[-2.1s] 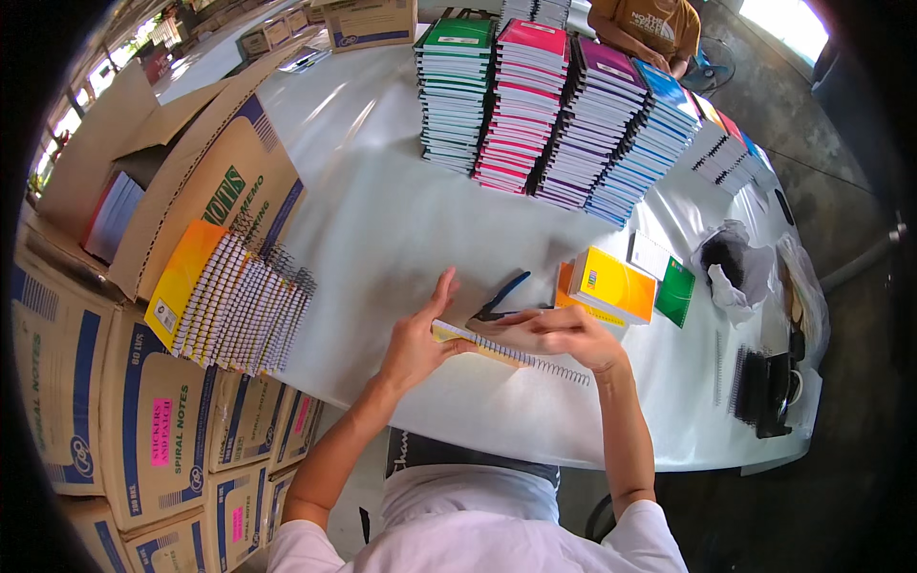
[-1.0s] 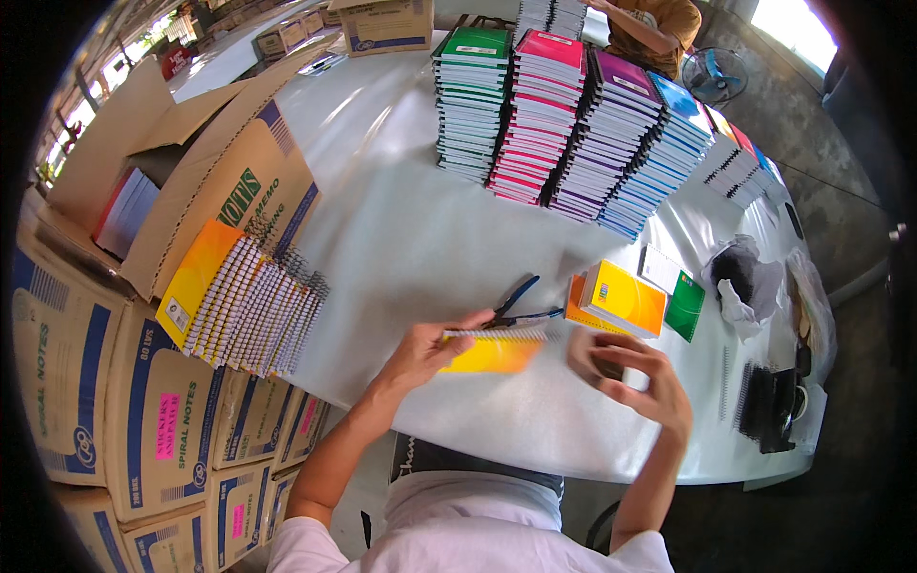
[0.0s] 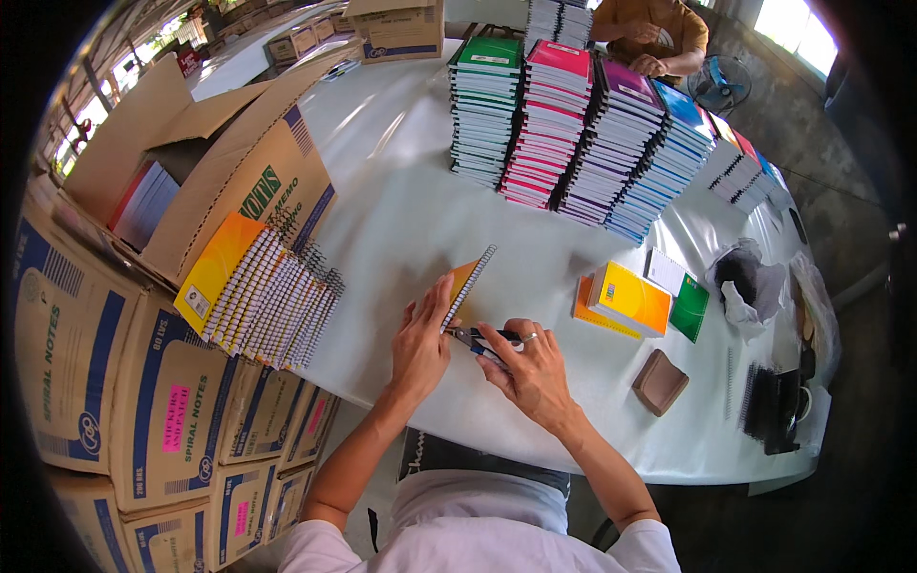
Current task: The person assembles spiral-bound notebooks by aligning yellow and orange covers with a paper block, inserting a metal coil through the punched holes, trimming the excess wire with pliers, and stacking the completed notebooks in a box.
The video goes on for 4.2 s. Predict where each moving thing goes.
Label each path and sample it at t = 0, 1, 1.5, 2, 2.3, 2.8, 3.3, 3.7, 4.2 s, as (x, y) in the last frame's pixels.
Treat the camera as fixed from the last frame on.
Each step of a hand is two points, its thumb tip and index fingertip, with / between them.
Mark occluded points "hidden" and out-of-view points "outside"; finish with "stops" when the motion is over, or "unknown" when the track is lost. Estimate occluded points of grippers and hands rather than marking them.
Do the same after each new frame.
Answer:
yellow-orange notebook: (458, 291) (201, 247) (231, 224) (231, 258) (228, 262) (216, 260) stops
yellow-orange notebook: (633, 298) (633, 298) (633, 298) (633, 298) (633, 298) (633, 298) (649, 298) (513, 363) (532, 372)
blue-handled pliers: (484, 341) (520, 327) (535, 322) stops
black wire coil: (468, 286) (215, 239) hidden hidden hidden hidden hidden hidden hidden
left hand: (439, 334)/(445, 276) (205, 290)/(193, 236) (151, 291)/(163, 235) (214, 356)/(201, 280) (212, 335)/(198, 279) (218, 380)/(208, 345) (503, 355)/(523, 303) (506, 363)/(471, 292) (539, 388)/(560, 351)
right hand: (483, 362)/(484, 328) (456, 319)/(453, 268) (256, 274)/(235, 256) (350, 217)/(336, 190) (267, 211)/(264, 192) (682, 282)/(692, 285) (667, 306)/(672, 317) (520, 376)/(527, 365) (710, 346)/(720, 336)

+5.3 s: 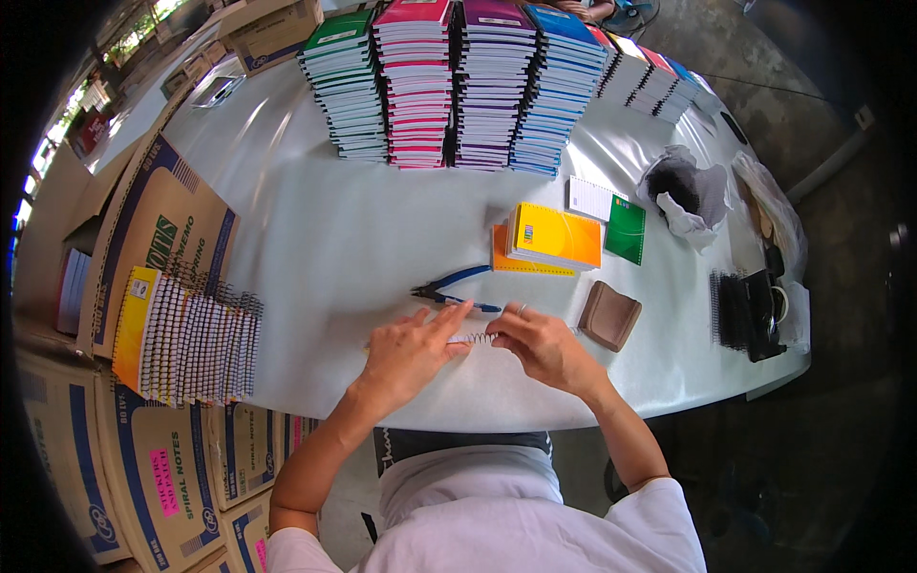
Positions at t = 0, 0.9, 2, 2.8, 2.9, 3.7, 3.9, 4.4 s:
yellow-orange notebook: (447, 341) (431, 353) (418, 345) (416, 324) (418, 321) (428, 320) (421, 324) (419, 312)
brown rubber pad: (609, 315) (469, 341) (450, 332) (434, 297) (429, 300) (445, 287) (560, 312) (602, 330)
black wire coil: (481, 338) (511, 371) (479, 347) (462, 324) (458, 323) (445, 314) (437, 315) (421, 305)
left hand: (466, 353)/(468, 303) (458, 371)/(450, 284) (429, 354)/(419, 288) (416, 325)/(367, 255) (415, 324)/(371, 257) (411, 322)/(399, 272) (402, 325)/(404, 285) (400, 324)/(406, 296)
right hand: (498, 349)/(496, 340) (502, 351)/(474, 335) (487, 337)/(455, 326) (448, 302)/(435, 294) (447, 301)/(431, 294) (457, 302)/(450, 281) (571, 342)/(563, 309) (512, 318)/(504, 297)

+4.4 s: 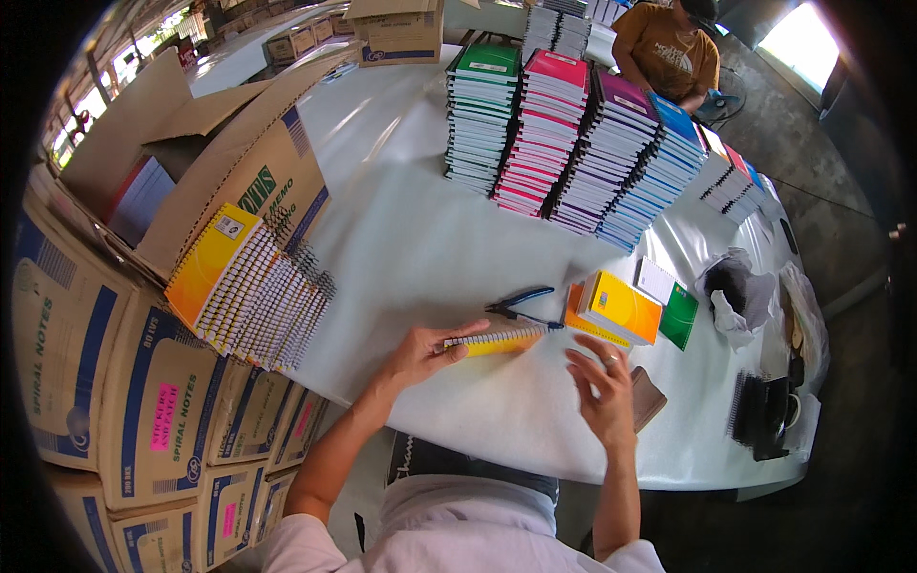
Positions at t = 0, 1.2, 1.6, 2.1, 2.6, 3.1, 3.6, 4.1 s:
yellow-orange notebook: (491, 342) (440, 306) (231, 237) (210, 258) stops
yellow-orange notebook: (625, 307) (625, 307) (625, 307) (625, 307) (549, 346) (522, 377) (494, 384) (499, 376)
blue-handled pliers: (519, 307) (479, 365) (514, 330) stops
black wire coil: (496, 337) (461, 311) (246, 245) hidden hidden hidden hidden hidden
black wire coil: hidden hidden hidden hidden hidden hidden (726, 385) (574, 374)
left hand: (469, 348)/(480, 324) (443, 343)/(449, 303) (225, 302)/(211, 239) (225, 339)/(203, 285) (480, 359)/(439, 278) (519, 384)/(535, 347) (502, 398)/(516, 365) (512, 385)/(528, 350)
right hand: (571, 371)/(571, 350) (487, 350)/(482, 375) (524, 339)/(521, 321) (657, 318)/(668, 321) (581, 359)/(587, 354) (531, 387)/(540, 370) (731, 382)/(733, 386) (578, 388)/(577, 369)

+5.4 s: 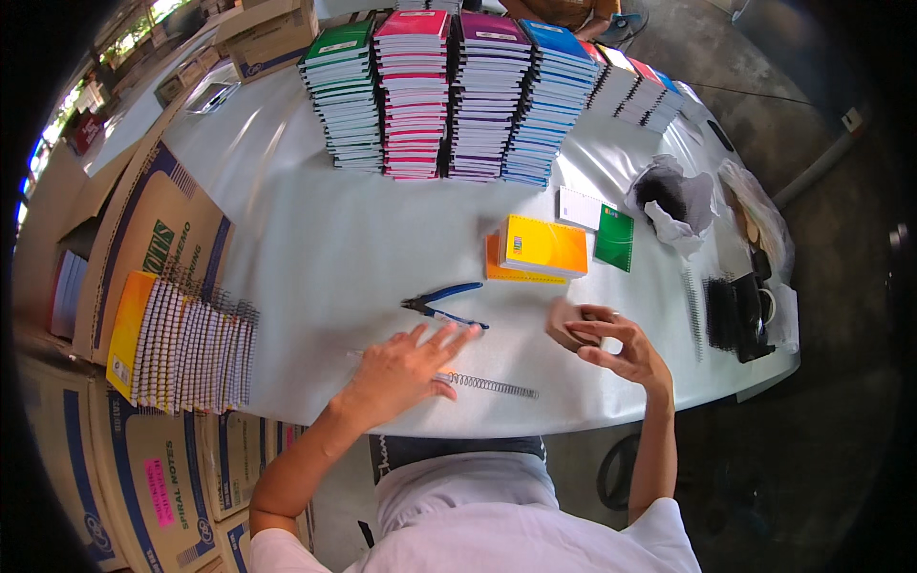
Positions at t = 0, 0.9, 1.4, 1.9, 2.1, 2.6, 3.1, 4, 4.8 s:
yellow-orange notebook: (434, 377) (421, 350) (412, 338) (411, 335) (411, 335) (417, 331) (352, 292) (346, 290) (107, 301)
blue-handled pliers: (440, 305) (440, 305) (440, 305) (440, 305) (440, 305) (440, 305) (440, 305) (381, 340) (442, 305)
brown rubber pad: (572, 327) (447, 331) (441, 316) (421, 317) (409, 315) (397, 306) (559, 336) (573, 336) (573, 336)
black wire coil: (490, 385) (468, 351) (459, 336) (445, 339) (438, 334) (430, 328) (363, 296) (357, 282) (120, 272)
left hand: (456, 396)/(476, 328) (425, 362)/(418, 279) (407, 346)/(365, 263) (407, 341)/(356, 273) (409, 342)/(357, 272) (397, 333)/(357, 276) (357, 326)/(343, 284) (342, 333)/(332, 281) (105, 340)/(94, 275)
right hand: (577, 359)/(570, 329) (473, 335)/(450, 328) (469, 310)/(444, 312) (434, 316)/(426, 312) (426, 318)/(418, 313) (406, 313)/(407, 300) (540, 353)/(544, 319) (382, 356)/(375, 332) (250, 286)/(243, 230)

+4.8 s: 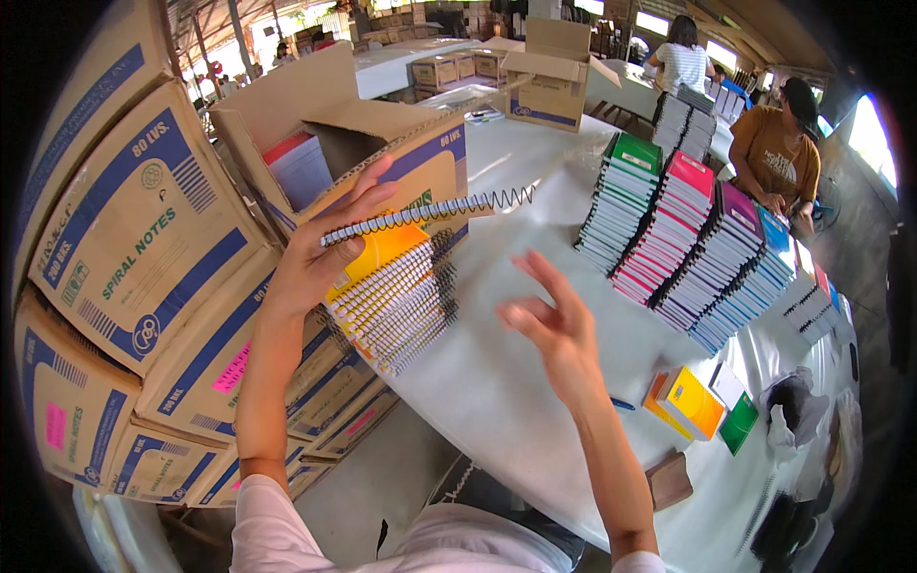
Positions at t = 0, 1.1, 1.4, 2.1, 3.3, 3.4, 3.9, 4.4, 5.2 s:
yellow-orange notebook: (394, 222) (366, 249) stops
yellow-orange notebook: (695, 403) (695, 403) (704, 406) (604, 437) (601, 437) (600, 437) (600, 434) (594, 447) (583, 438)
brown rubber pad: (668, 481) (668, 481) (668, 481) (668, 481) (668, 481) (668, 481) (668, 481) (668, 481) (610, 444)
black wire coil: hidden hidden hidden hidden (622, 452) (623, 451) (618, 448) (603, 461) (620, 473)
left hand: (373, 248)/(391, 191) (331, 402)/(348, 355) (541, 404)/(564, 364) (596, 457)/(622, 388) (590, 449)/(609, 420) (590, 450)/(608, 420) (589, 444)/(612, 414) (585, 462)/(611, 435) (574, 461)/(620, 399)
right hand: (514, 306)/(524, 260) (717, 413)/(733, 422) (716, 423)/(719, 430) (574, 446)/(587, 433) (608, 457)/(613, 439) (610, 456)/(614, 441) (612, 457)/(618, 439) (611, 465)/(617, 456) (624, 467)/(608, 447)

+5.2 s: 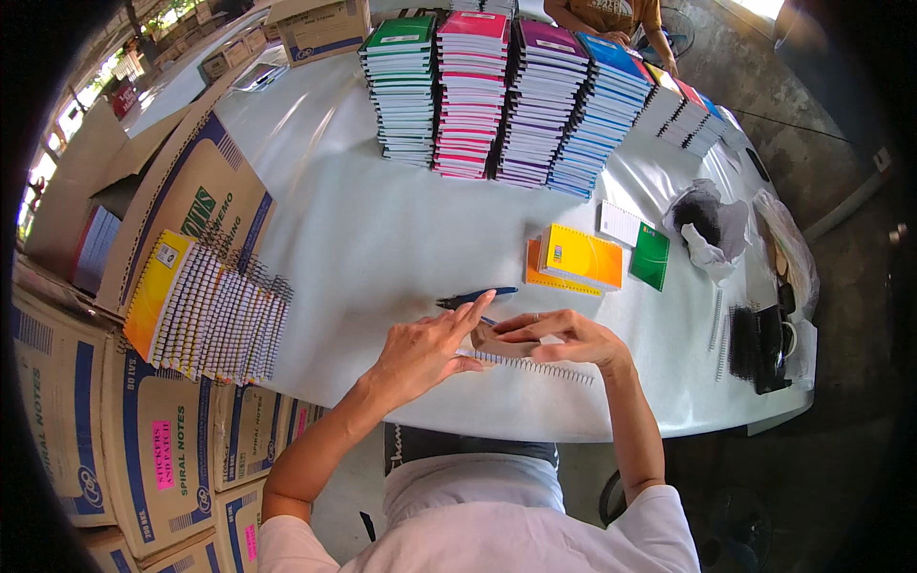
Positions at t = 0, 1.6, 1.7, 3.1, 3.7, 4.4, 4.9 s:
yellow-orange notebook: (461, 354) (471, 324) (467, 323) (405, 277) (404, 279) (187, 250) (160, 281)
blue-handled pliers: (470, 299) (470, 299) (470, 299) (470, 299) (431, 328) (474, 288) (489, 304)
brown rubber pad: (504, 341) (506, 308) (508, 311) (596, 346) stops
black wire coil: (533, 367) (518, 331) (515, 336) (412, 284) (415, 274) (228, 228) hidden
left hand: (479, 374)/(488, 290) (467, 326)/(443, 245) (467, 327)/(442, 247) (403, 317)/(398, 274) (399, 321)/(385, 270) (223, 304)/(188, 238) (160, 360)/(139, 298)
right hand: (531, 360)/(506, 344) (530, 328)/(504, 312) (526, 331)/(502, 313) (573, 357)/(573, 315) (438, 345)/(435, 310) (468, 310)/(468, 288) (630, 245)/(649, 241)

